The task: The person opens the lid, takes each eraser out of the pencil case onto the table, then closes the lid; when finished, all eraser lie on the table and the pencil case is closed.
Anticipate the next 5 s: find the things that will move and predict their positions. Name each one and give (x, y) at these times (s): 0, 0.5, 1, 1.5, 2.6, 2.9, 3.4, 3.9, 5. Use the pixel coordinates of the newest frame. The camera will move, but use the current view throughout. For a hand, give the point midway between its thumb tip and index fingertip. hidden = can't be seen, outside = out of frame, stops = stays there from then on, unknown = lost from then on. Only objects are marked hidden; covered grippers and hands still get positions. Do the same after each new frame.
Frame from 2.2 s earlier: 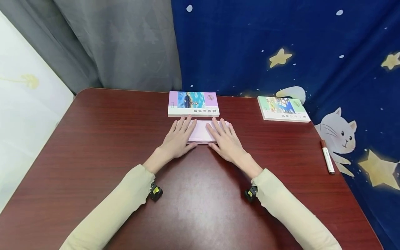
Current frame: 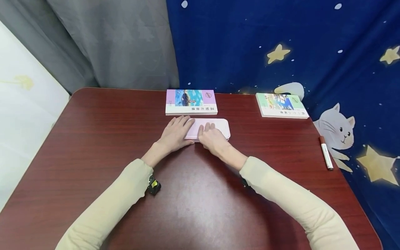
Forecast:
pink pencil case: (200, 129) (200, 129) (202, 128) (202, 126) (201, 120) stops
left hand: (190, 131) (188, 129) (174, 122) (174, 118) (172, 119) (173, 120) (173, 123) stops
right hand: (200, 133) (205, 132) (225, 124) (224, 119) (221, 112) (222, 113) (225, 116) (224, 119) (223, 122)

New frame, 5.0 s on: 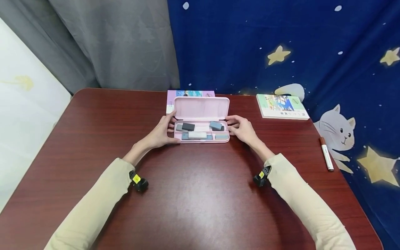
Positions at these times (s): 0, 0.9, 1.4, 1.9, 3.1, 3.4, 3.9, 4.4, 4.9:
grey-green eraser: (221, 137) (221, 137) (220, 137) (221, 137) (223, 133) (227, 130) (232, 129) stops
right hand: (224, 123) (216, 133) (214, 135) (214, 136) (214, 129) (220, 126) (229, 124) stops

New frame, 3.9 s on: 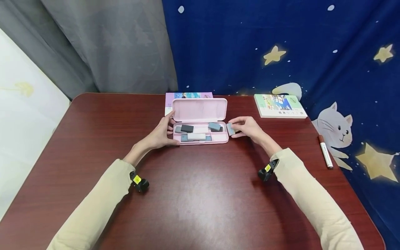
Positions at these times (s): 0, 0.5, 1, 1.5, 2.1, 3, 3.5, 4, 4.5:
right hand: (227, 125) (228, 125) (228, 124) (229, 125) (229, 125) (224, 121) (215, 120) (208, 125) (207, 125)

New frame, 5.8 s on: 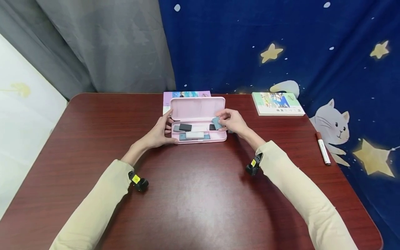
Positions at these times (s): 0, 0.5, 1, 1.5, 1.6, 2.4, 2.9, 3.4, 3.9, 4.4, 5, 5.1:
blue eraser: (217, 123) (221, 123) (228, 125) (236, 125) (238, 124) (237, 127) stops
right hand: (214, 119) (220, 120) (225, 121) (234, 120) (235, 120) (235, 123) (236, 124) (236, 124) (236, 123) (234, 122) (218, 119) (217, 118)

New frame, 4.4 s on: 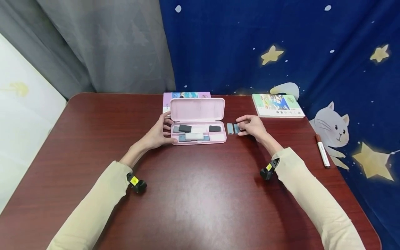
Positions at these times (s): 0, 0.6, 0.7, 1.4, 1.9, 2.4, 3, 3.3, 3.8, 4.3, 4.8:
black eraser: (215, 128) (215, 128) (215, 128) (213, 129) (213, 128) (214, 126) (218, 125) (223, 125) (232, 128) (240, 127) (246, 129)
right hand: (234, 123) (218, 120) (216, 119) (209, 126) (208, 128) (208, 122) (214, 121) (220, 121) (229, 123) (237, 123) (244, 124)

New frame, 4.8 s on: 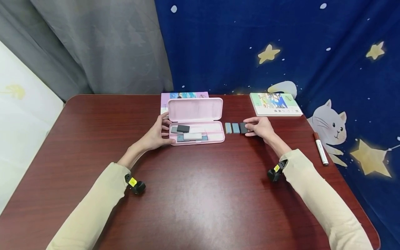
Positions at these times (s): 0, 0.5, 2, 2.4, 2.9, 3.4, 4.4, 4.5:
right hand: (242, 123) (241, 123) (238, 123) (222, 124) (201, 128) (190, 134) (184, 137) (184, 137)

